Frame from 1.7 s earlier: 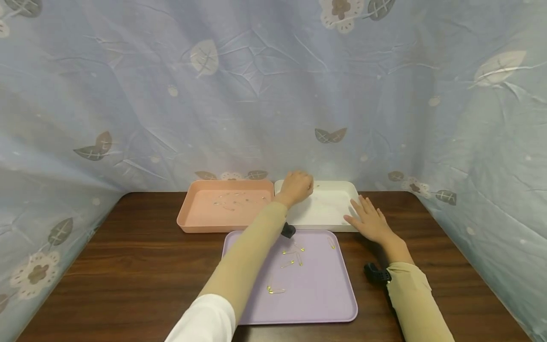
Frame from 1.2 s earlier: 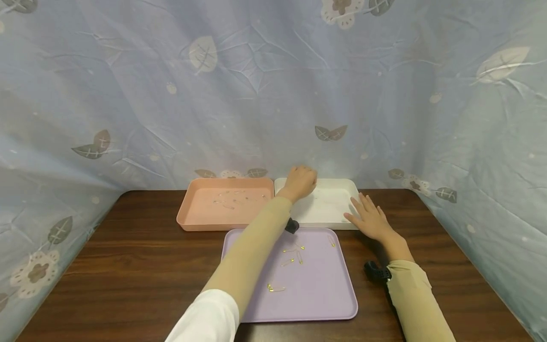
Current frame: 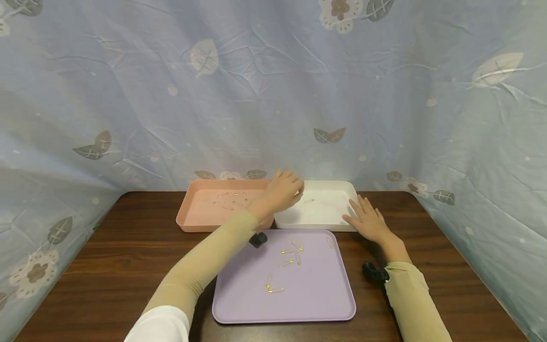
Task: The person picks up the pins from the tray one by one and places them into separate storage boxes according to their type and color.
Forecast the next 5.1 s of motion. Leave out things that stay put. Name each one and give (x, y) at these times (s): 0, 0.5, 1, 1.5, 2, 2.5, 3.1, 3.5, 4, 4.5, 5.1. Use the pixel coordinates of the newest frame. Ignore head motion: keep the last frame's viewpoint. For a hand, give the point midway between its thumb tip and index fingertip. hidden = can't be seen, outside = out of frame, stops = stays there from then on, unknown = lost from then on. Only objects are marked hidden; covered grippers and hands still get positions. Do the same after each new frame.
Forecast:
gold safety pin: (268, 282) (268, 282) (268, 282) (268, 282) (268, 282) (268, 282) (269, 284) (271, 280) (274, 273) (281, 260) (294, 239)
left hand: (300, 192) (289, 206) (278, 225) (275, 242) (275, 257) (271, 271) (265, 278) (263, 278) (264, 270) (275, 259) (287, 235)

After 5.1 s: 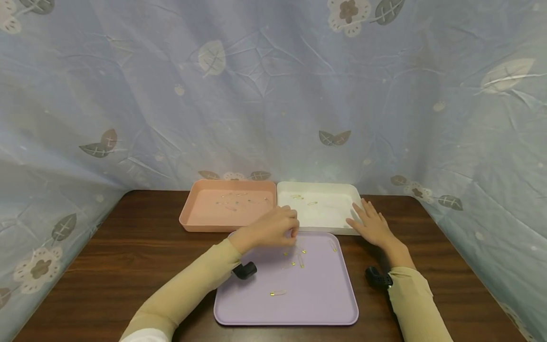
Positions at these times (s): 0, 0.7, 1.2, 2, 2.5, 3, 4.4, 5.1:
gold safety pin: (297, 241) (309, 215) (307, 205) (302, 198) (299, 201) (295, 208) stops
left hand: (291, 237) (301, 216) (301, 204) (297, 199) (297, 199) (294, 203) (280, 257) (282, 280)

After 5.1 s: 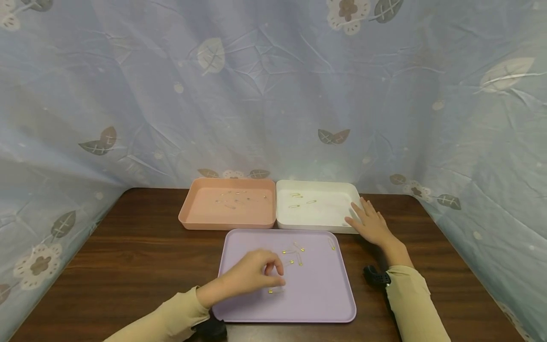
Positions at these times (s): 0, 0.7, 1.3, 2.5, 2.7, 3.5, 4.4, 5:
gold safety pin: (275, 291) (278, 291) (280, 292) (287, 255) (289, 247) (299, 218) hidden hidden
left hand: (281, 278) (272, 292) (272, 290) (281, 254) (284, 247) (297, 217) (314, 200) (315, 200)

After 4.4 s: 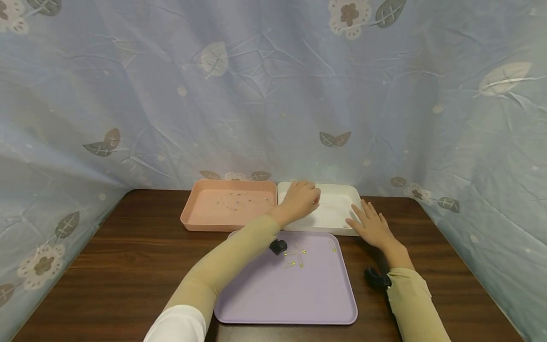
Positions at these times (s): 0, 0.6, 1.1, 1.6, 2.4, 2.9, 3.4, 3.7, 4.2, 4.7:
gold safety pin: (290, 254) (290, 254) (290, 254) (290, 254) (290, 254) (290, 254) (291, 254) (292, 253) (294, 246) (302, 222)
left hand: (315, 202) (316, 201) (313, 205) (304, 213) (289, 237) (287, 252) (286, 253) (285, 253) (287, 247) (299, 223)

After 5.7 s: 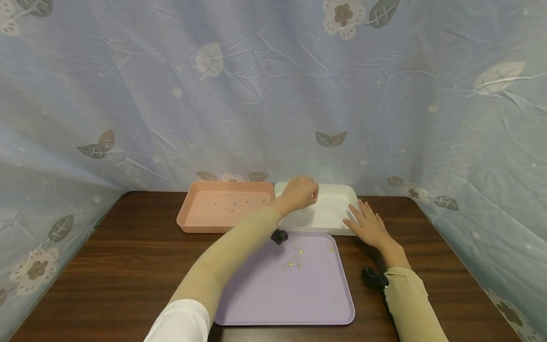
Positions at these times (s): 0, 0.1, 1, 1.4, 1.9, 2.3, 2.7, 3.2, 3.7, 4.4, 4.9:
left hand: (313, 197) (314, 195) (313, 183) (314, 184) (314, 185) (314, 189) (304, 200) (291, 212) (283, 229) (282, 254) (282, 265)

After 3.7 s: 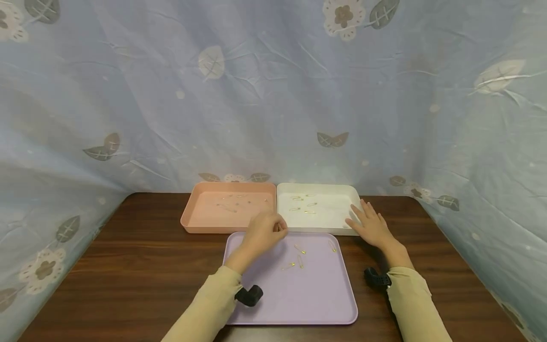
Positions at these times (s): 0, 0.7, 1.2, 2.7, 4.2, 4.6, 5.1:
gold safety pin: (290, 266) (290, 266) (290, 266) (297, 249) (295, 195) (296, 196) (291, 199)
left hand: (286, 229) (284, 254) (284, 265) (292, 249) (289, 195) stops

